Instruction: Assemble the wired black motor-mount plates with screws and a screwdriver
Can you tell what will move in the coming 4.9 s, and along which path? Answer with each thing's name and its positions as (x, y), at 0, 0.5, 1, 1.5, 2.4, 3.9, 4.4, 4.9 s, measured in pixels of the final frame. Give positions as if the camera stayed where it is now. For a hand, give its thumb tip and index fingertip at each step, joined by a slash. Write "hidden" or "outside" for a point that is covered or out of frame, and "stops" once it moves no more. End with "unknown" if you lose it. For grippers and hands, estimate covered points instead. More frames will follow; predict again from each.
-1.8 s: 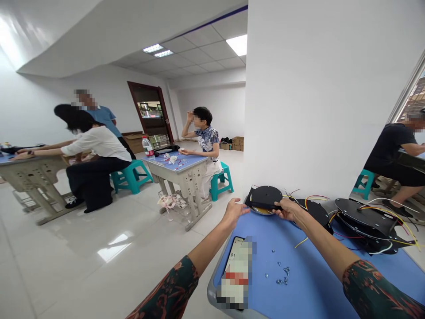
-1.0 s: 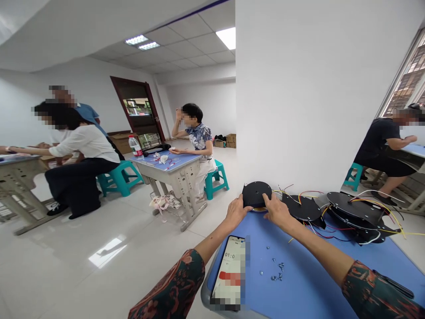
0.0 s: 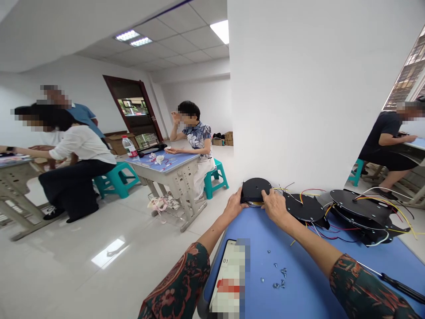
black wired motor-mount plate: (305, 206) (305, 206) (305, 206) (304, 208) (332, 261) (344, 294) stops
black-handled screwdriver: (392, 282) (392, 282) (392, 282) (392, 282) (392, 282) outside (354, 239) (347, 241)
left hand: (248, 207)/(244, 186) (246, 209)/(239, 188) (213, 241)/(211, 233) (289, 206)/(285, 207) (297, 254)/(302, 257) (365, 304)/(350, 264) outside/(362, 276) outside/(361, 275)
right hand: (264, 206)/(262, 195) (266, 206)/(264, 195) (327, 228)/(324, 230) (314, 215)/(317, 225) (353, 263)/(357, 267) outside (352, 232)/(350, 230) (346, 236)/(344, 233)

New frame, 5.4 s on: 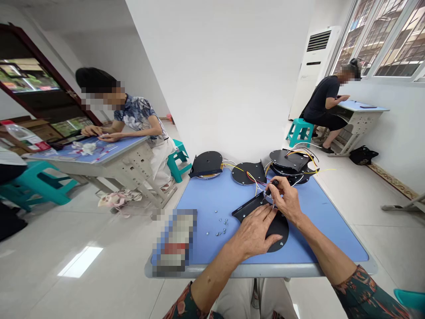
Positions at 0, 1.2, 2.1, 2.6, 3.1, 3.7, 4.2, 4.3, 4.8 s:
left hand: (281, 238)/(280, 209) (281, 235)/(278, 209) (262, 201)/(264, 200) (259, 200)/(267, 199) (261, 197)/(263, 201) stops

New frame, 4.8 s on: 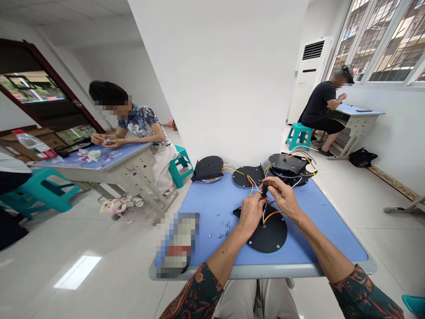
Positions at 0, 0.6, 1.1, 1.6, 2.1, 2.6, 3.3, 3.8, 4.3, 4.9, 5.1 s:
black-handled screwdriver: (264, 190) (265, 189) (265, 191) (265, 191) (266, 190) (266, 191) (270, 186) (284, 178) stops
left hand: (263, 200)/(265, 201) (266, 199)/(267, 200) (267, 199)/(266, 200) (267, 200)/(266, 200) (264, 200)/(266, 201) (262, 204)/(266, 201) (262, 202)/(265, 197) (253, 197)/(257, 194) (261, 205)/(261, 206) (212, 232)/(219, 234) (201, 241)/(193, 229)
right hand: (268, 187)/(262, 182) (268, 187)/(265, 180) (265, 188)/(261, 183) (267, 189)/(262, 183) (269, 187)/(266, 176) (267, 189)/(263, 181) (270, 185)/(269, 175) (288, 177)/(290, 166) stops

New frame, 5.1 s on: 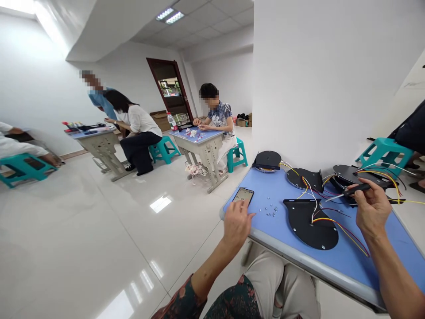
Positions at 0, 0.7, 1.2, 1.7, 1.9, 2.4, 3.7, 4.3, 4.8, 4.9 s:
black-handled screwdriver: (351, 191) (341, 202) (351, 210) (356, 209) (353, 209) (351, 209) (348, 209) (352, 209) (359, 221) (358, 221)
smartphone with lit screen: (241, 201) (240, 204) (219, 234) (250, 250) (253, 241) (249, 236) hidden hidden hidden hidden
left hand: (255, 211)/(250, 201) (237, 219)/(228, 200) (214, 257)/(209, 222) (249, 268)/(242, 241) (255, 250)/(247, 232) (254, 242)/(245, 234) (240, 246)/(235, 242) (301, 213)/(305, 211) (326, 226)/(338, 224) (326, 226)/(337, 226)
right hand: (355, 190)/(362, 180) (346, 198)/(346, 190) (358, 207)/(362, 199) (361, 205)/(366, 200) (357, 206)/(362, 199) (356, 208)/(360, 198) (352, 208)/(356, 197) (361, 209)/(365, 202) (367, 222)/(364, 212) (367, 222)/(361, 211)

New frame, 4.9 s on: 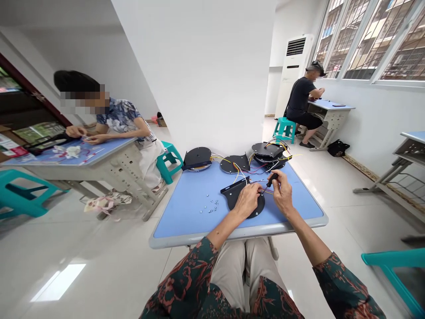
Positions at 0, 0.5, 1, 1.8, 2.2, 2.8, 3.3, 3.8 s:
left hand: (257, 194)/(263, 190) (266, 190)/(266, 191) (265, 188)/(266, 191) (266, 190)/(264, 192) (265, 191)/(264, 192) (264, 192)/(263, 194) (267, 192)/(262, 194) (263, 191)/(263, 194)
right hand: (274, 179)/(270, 173) (269, 176)/(266, 176) (267, 175)/(269, 175) (267, 175)/(266, 175) (269, 176)/(261, 173) (267, 175)/(260, 174) (267, 176)/(263, 176) (271, 176)/(265, 168)

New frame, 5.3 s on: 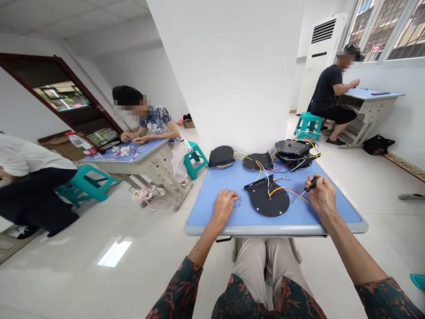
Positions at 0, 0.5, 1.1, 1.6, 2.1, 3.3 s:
black wired motor-mount plate: (268, 197) (268, 197) (265, 195) (265, 195) (263, 195) (259, 197)
black-handled screwdriver: (310, 186) (299, 186) (294, 191) (292, 192) (286, 201) (287, 195)
left hand: (235, 196)/(237, 199) (258, 201)/(260, 201) (282, 217)/(283, 211) (281, 216)/(283, 211) (282, 215)/(283, 211) (288, 204)/(280, 208)
right hand: (317, 175)/(316, 178) (303, 176)/(297, 181) (297, 181)/(291, 185) (295, 182)/(288, 187) (288, 189)/(281, 188) (286, 198)/(286, 196)

